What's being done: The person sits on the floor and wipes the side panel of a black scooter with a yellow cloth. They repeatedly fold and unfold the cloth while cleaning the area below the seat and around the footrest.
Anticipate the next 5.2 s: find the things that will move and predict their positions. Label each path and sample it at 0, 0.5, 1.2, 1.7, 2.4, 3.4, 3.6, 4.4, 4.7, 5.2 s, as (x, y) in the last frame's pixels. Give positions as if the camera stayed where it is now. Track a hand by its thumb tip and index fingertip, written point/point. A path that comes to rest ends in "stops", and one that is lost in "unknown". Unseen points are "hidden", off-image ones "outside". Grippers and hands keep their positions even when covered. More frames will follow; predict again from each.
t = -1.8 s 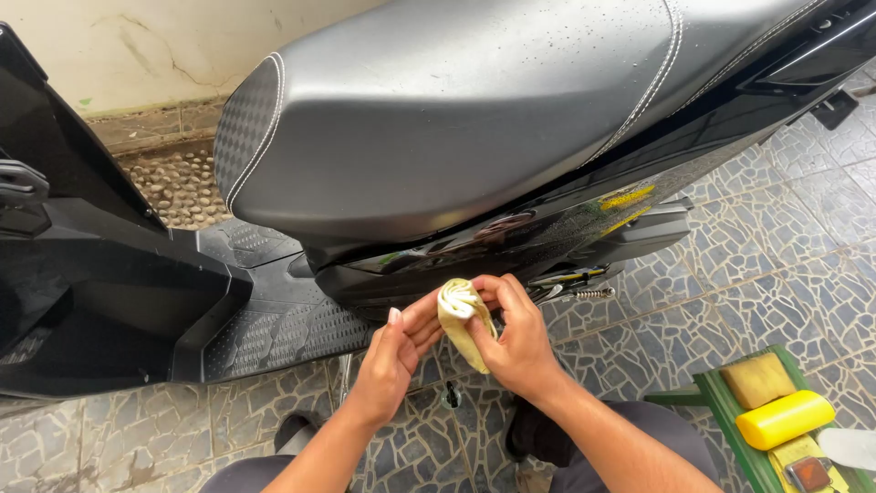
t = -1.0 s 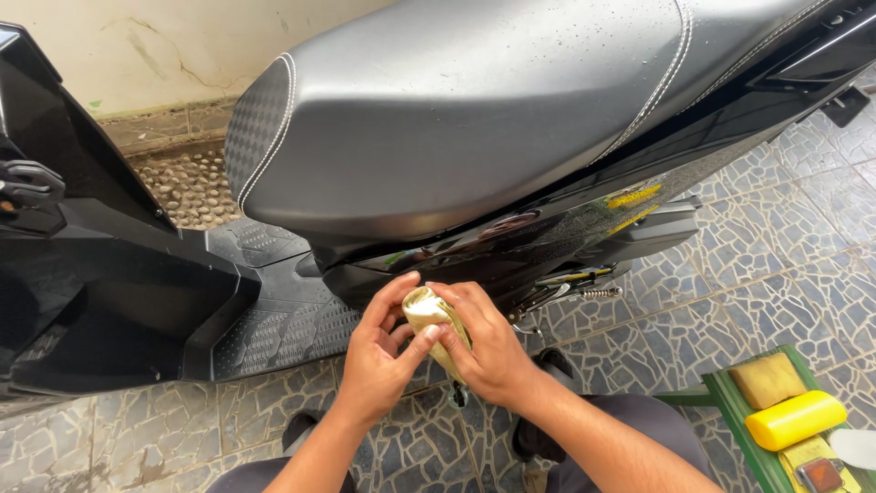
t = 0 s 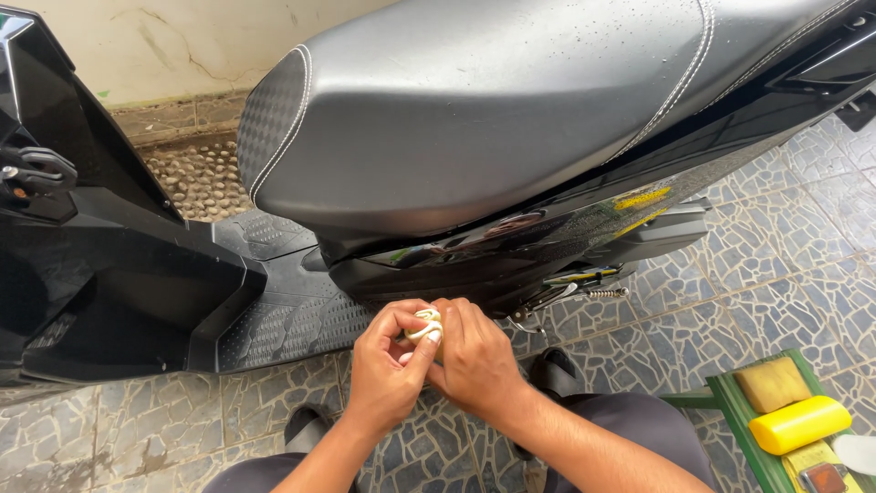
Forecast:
rolled pale yellow cloth: (426, 330) (435, 325) (440, 295) (501, 269) (461, 275) (642, 214) (539, 260) (530, 275) (508, 271) (655, 267)
left hand: (434, 333)/(425, 337) (435, 328)/(427, 325) (416, 306)/(416, 277) (416, 309)/(415, 272) (420, 307)/(417, 269) (418, 303)/(410, 266) stops
right hand: (409, 344)/(436, 311) (421, 347)/(429, 284) (430, 310)/(455, 276) (497, 280)/(523, 270) (466, 285)/(482, 262) (619, 225)/(659, 234) (531, 279)/(560, 270) (525, 289)/(549, 281) (517, 272)/(527, 273) (688, 263)/(655, 255)

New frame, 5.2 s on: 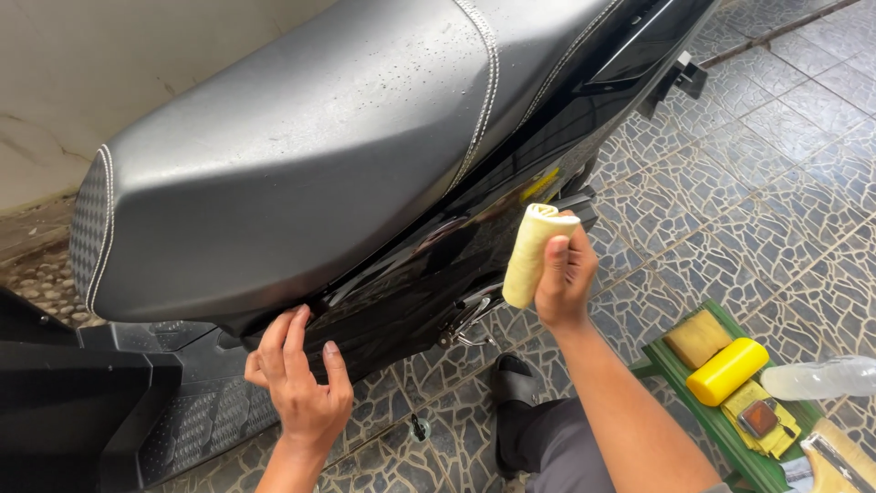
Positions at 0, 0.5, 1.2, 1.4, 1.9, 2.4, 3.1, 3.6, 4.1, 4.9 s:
rolled pale yellow cloth: (535, 252) (455, 338) (358, 401) (359, 397) (357, 386) (377, 378) (402, 353) (375, 362) (379, 352) (393, 375)
left hand: (327, 344)/(306, 313) (372, 382)/(393, 338) (312, 388)/(389, 349) (313, 378)/(398, 359) (298, 374)/(381, 359) (376, 368)/(398, 342) (411, 346)/(431, 329) (367, 354)/(399, 343) (360, 354)/(389, 331) (346, 365)/(370, 334)
right hand: (555, 244)/(537, 239) (479, 301)/(445, 306) (362, 425)/(367, 385) (362, 418)/(366, 383) (356, 404)/(378, 357) (388, 373)/(400, 320) (402, 357)/(410, 299) (380, 386)/(373, 320) (376, 368)/(390, 331) (383, 405)/(394, 362)

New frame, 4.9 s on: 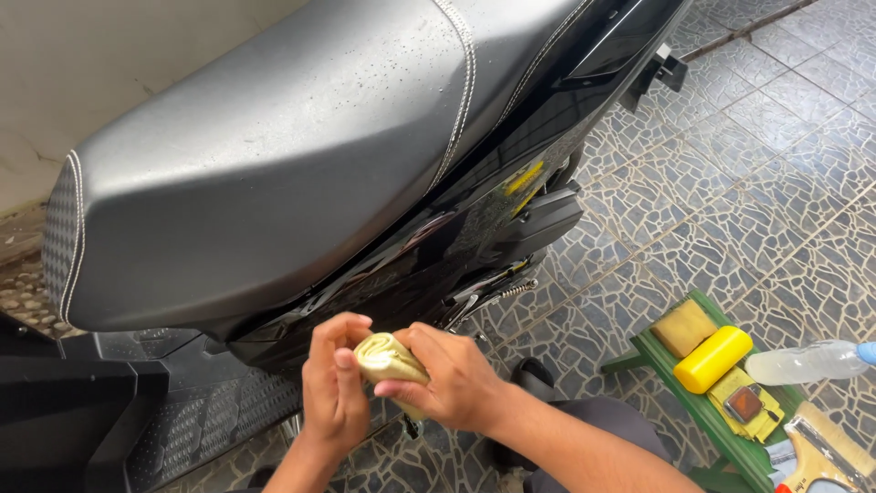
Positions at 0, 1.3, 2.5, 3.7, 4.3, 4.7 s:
rolled pale yellow cloth: (390, 363) (391, 282) (511, 193) (402, 333) (382, 352) (390, 361)
left hand: (343, 354)/(367, 325) (367, 330)/(342, 290) (402, 335)/(370, 286) (368, 378)/(386, 316) (336, 342)/(401, 314) (333, 337)/(401, 324)
right hand: (380, 392)/(391, 351) (393, 299)/(410, 267) (494, 202)/(528, 198) (393, 367)/(410, 317) (377, 373)/(393, 331) (386, 375)/(413, 342)

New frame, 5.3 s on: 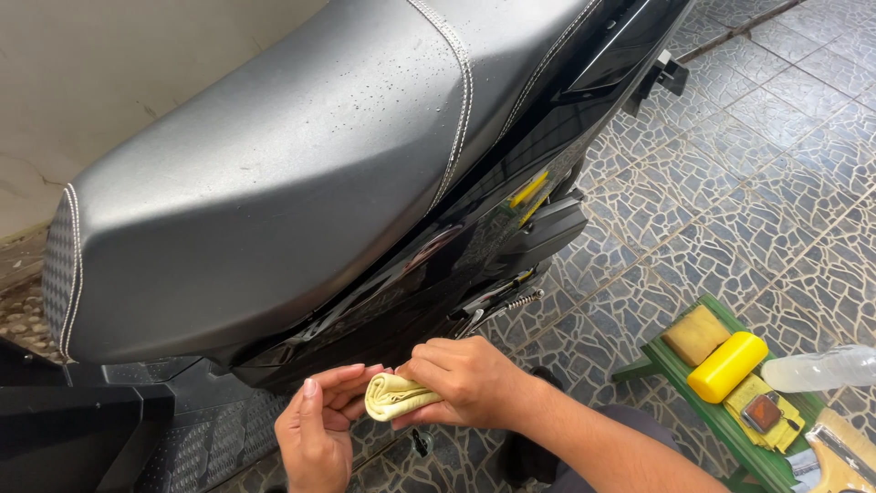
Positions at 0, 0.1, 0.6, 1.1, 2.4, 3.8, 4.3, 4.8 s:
rolled pale yellow cloth: (397, 397) (399, 395) (400, 386) (414, 368) (378, 401) (490, 328) (455, 345) (406, 362)
left hand: (309, 382)/(357, 371) (325, 384)/(358, 366) (405, 413)/(396, 352) (423, 383)/(416, 346) (397, 398)/(369, 377) (480, 355)/(470, 291) (436, 358)/(440, 287) (354, 398)/(376, 301)
right hand: (392, 425)/(406, 378) (392, 426)/(406, 379) (398, 404)/(403, 368) (427, 383)/(416, 347) (398, 410)/(368, 388) (500, 340)/(470, 298) (449, 373)/(467, 322) (396, 380)/(418, 342)

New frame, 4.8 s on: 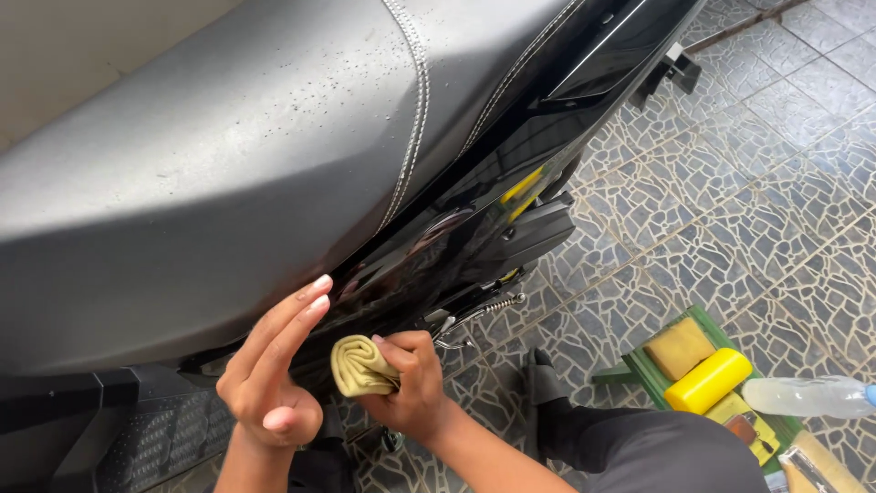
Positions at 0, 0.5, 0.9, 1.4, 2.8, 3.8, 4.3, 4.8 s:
rolled pale yellow cloth: (364, 366) (308, 342) (443, 274) (477, 250) (627, 161) (418, 307) (547, 216) (411, 313)
left hand: (273, 423)/(323, 308) (237, 413)/(298, 306) (275, 406)/(322, 307) (334, 377)/(352, 284) (427, 347)/(392, 274) (417, 372)/(389, 264) (412, 366)/(391, 262) (408, 365)/(384, 265)
right hand: (352, 384)/(377, 346) (319, 346)/(326, 313) (439, 292)/(464, 288) (471, 263)/(495, 256) (619, 167)/(647, 154) (414, 319)/(434, 291) (536, 232)/(578, 200) (405, 320)/(428, 296)

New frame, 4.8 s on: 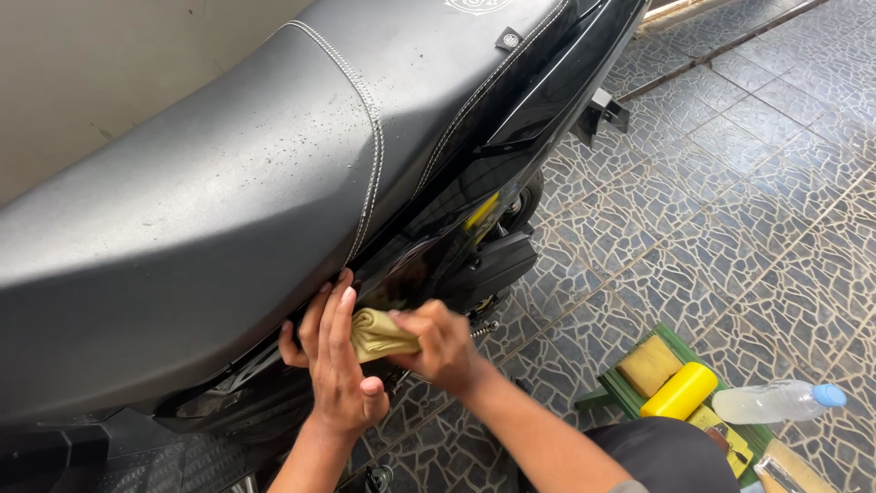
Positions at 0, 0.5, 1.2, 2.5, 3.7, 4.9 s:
rolled pale yellow cloth: (382, 336) (489, 251) (548, 268) (354, 404) (396, 397) (433, 376)
left hand: (373, 384)/(350, 291) (380, 377)/(358, 292) (393, 365)/(361, 295) (312, 362)/(383, 387) (347, 374)/(420, 383) (439, 422)/(394, 346)
right hand: (377, 344)/(397, 318) (473, 270)/(507, 265) (536, 287)/(572, 270) (382, 450)/(380, 400) (399, 433)/(416, 347) (457, 373)/(425, 379)

